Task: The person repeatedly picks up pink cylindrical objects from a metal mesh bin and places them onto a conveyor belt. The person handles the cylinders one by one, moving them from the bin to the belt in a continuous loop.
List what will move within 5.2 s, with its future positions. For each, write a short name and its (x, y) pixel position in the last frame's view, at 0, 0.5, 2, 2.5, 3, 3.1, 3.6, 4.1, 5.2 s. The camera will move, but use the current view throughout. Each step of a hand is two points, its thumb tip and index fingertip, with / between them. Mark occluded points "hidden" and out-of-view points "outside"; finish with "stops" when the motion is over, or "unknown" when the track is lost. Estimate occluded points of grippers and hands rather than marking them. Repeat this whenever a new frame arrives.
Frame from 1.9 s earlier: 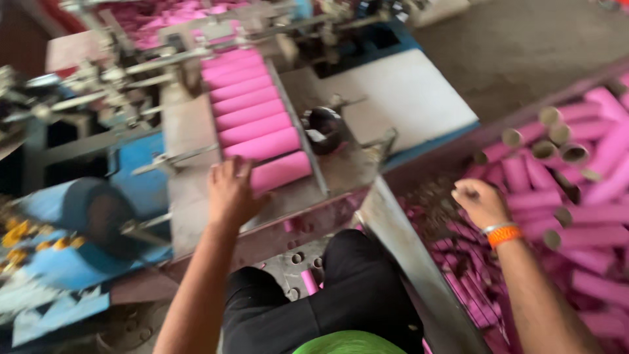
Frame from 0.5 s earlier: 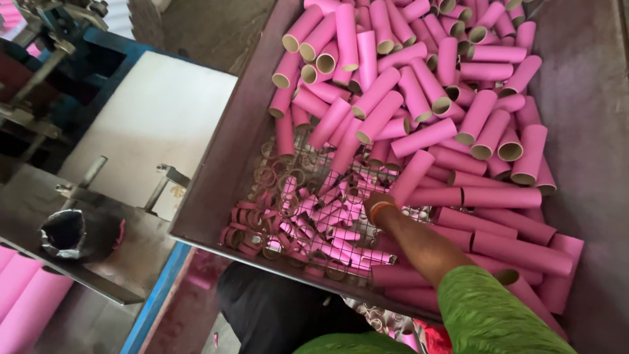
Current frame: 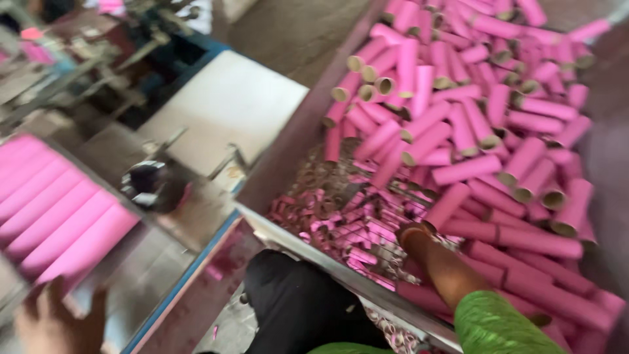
pair of pink cardboard tubes: hidden (364, 169) (76, 260) (65, 230) stops
pair of pink cardboard tubes: hidden hidden hidden hidden (412, 210) (395, 211) (172, 199) (111, 249) (44, 240)
left hand: (103, 284)/(64, 281) (88, 283)/(38, 278) (78, 311)/(35, 310) unknown
right hand: (390, 237)/(392, 231) (364, 141)/(365, 137) (390, 256)/(385, 239) (418, 242)/(417, 230) (425, 194)/(430, 183) (406, 184)/(408, 177) (174, 165)/(170, 152) (106, 229)/(102, 205) (395, 253)/(391, 238)

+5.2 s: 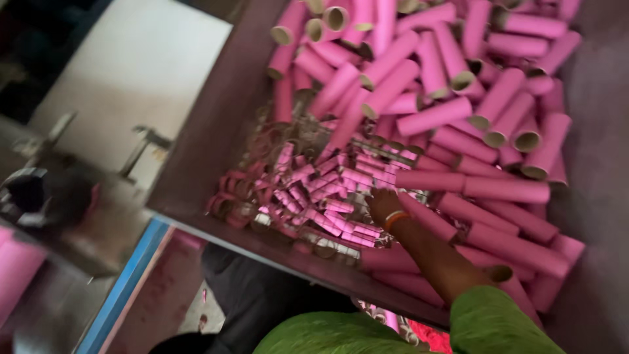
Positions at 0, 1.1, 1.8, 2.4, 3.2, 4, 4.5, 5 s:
pair of pink cardboard tubes: hidden hidden (156, 132) (23, 214) outside outside outside outside
pair of pink cardboard tubes: hidden hidden hidden hidden hidden hidden (365, 183) (84, 225)
right hand: (373, 213)/(369, 198) (391, 220)/(386, 212) (107, 126)/(106, 106) outside (307, 148)/(312, 140) (324, 162)/(321, 155) (349, 141)/(350, 128) (42, 204)/(14, 179)

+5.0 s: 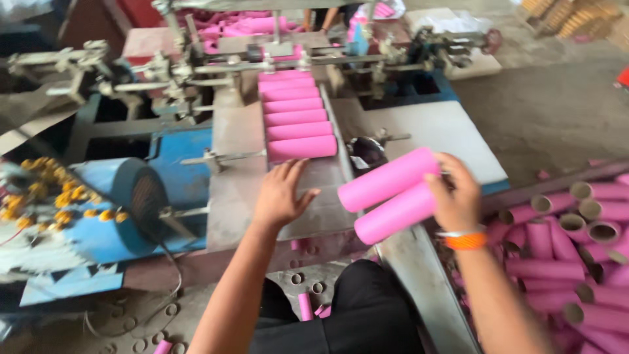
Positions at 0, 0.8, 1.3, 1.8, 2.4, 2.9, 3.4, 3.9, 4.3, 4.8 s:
pair of pink cardboard tubes: (391, 195) (314, 169) (309, 159) (300, 129) stops
pair of pink cardboard tubes: hidden hidden hidden hidden hidden hidden hidden (383, 158) (314, 165) (302, 156)
left hand: (317, 191)/(304, 159) (320, 204)/(310, 174) (298, 198)/(291, 169) (278, 194)/(270, 177) (293, 192)/(282, 176) (307, 193)/(296, 171) (308, 190)/(296, 167) (322, 209)/(304, 162) (295, 179)/(294, 168) (292, 184)/(279, 162)
right hand: (431, 178)/(437, 160) (336, 168)/(340, 163) (523, 311)/(528, 306) outside/(483, 338) outside outside/(459, 351) (501, 319)/(496, 317) (422, 144)/(426, 137) (342, 149)/(344, 143) (502, 249)/(504, 242)

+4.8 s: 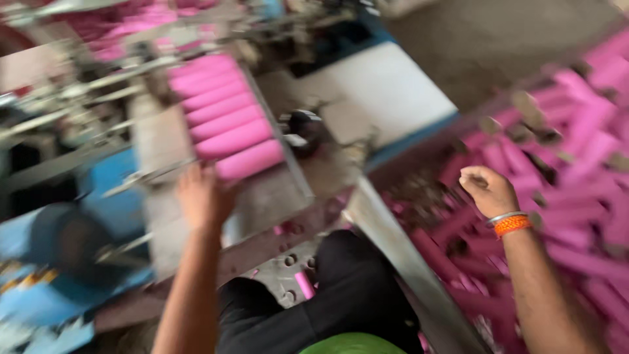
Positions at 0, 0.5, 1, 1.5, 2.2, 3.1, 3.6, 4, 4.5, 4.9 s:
pair of pink cardboard tubes: (241, 149) (222, 112) stops
pair of pink cardboard tubes: hidden hidden hidden (460, 181) (253, 159) (233, 140) (226, 117) stops
pair of pink cardboard tubes: hidden hidden hidden hidden hidden hidden (461, 284) (483, 289) (414, 117) (263, 153)
left hand: (234, 184)/(212, 165) (225, 191)/(209, 180) (231, 184)/(214, 173) (240, 177)/(219, 157) (240, 181)/(237, 169) (222, 191)/(206, 176) (219, 192)/(204, 178) (239, 186)/(225, 168) (252, 187)/(214, 150) (256, 188)/(239, 159)
right hand: (458, 184)/(458, 177) (477, 257)/(479, 237) (416, 260)/(406, 245) (480, 170)/(490, 150) (287, 142)/(294, 129) (433, 240)/(451, 225) (498, 279)/(488, 266) (510, 285)/(499, 277) (463, 116)/(467, 111) (284, 135)/(272, 124)

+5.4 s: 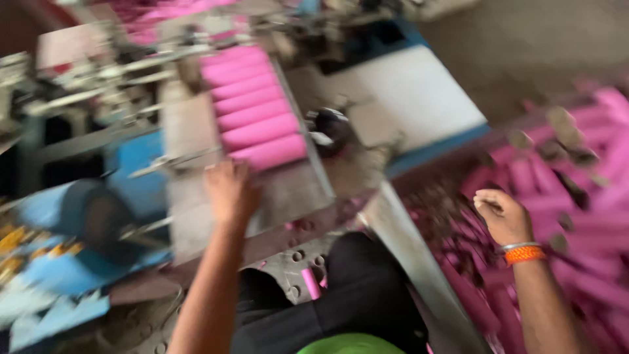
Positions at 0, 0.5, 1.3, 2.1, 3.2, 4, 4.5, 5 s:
pair of pink cardboard tubes: (263, 143) (242, 132) (243, 88) stops
pair of pink cardboard tubes: hidden hidden (517, 269) (356, 115) (250, 127) (249, 94) stops
pair of pink cardboard tubes: hidden hidden hidden hidden hidden hidden (466, 302) (480, 249)
left hand: (256, 183)/(243, 159) (232, 180)/(219, 169) (253, 172)/(239, 152) (285, 184)/(256, 143) (242, 181)/(224, 165) (241, 179)/(226, 162) (253, 171)/(239, 155) (262, 170)/(245, 147)
right hand: (473, 202)/(474, 194) (436, 275)/(442, 249) (481, 296)/(484, 267) (387, 98)/(393, 96) (482, 264)/(489, 253) (484, 253)/(486, 248) (453, 278)/(462, 257) (505, 233)/(492, 225)

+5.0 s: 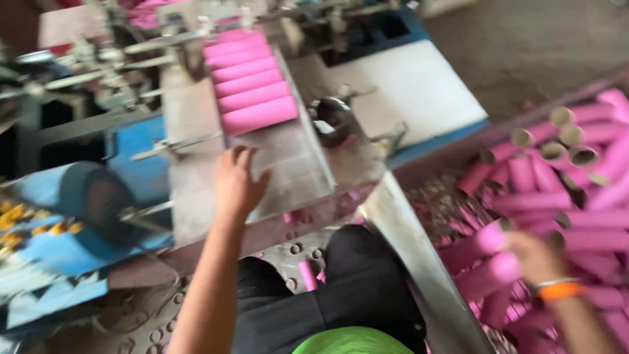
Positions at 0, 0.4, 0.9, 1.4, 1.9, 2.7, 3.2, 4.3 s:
pair of pink cardboard tubes: (482, 261) (348, 130) (284, 146) (267, 125) (272, 103) stops
pink cardboard tube: (591, 242) (591, 242) (591, 242) (591, 242) (591, 242) (606, 245) (606, 258) (507, 231)
left hand: (268, 172)/(253, 148) (293, 186)/(267, 140) (280, 178)/(268, 152) (264, 158)/(242, 135) (262, 168)/(241, 150) (254, 174)/(234, 155) (251, 173)/(232, 155) (265, 166)/(248, 149)
right hand: (507, 246)/(496, 237) (381, 111)/(388, 92) (374, 126)/(379, 117) (507, 254)/(498, 238) (581, 268)/(582, 254) (570, 242)/(571, 231) (557, 245)/(563, 244) (451, 265)/(463, 249)

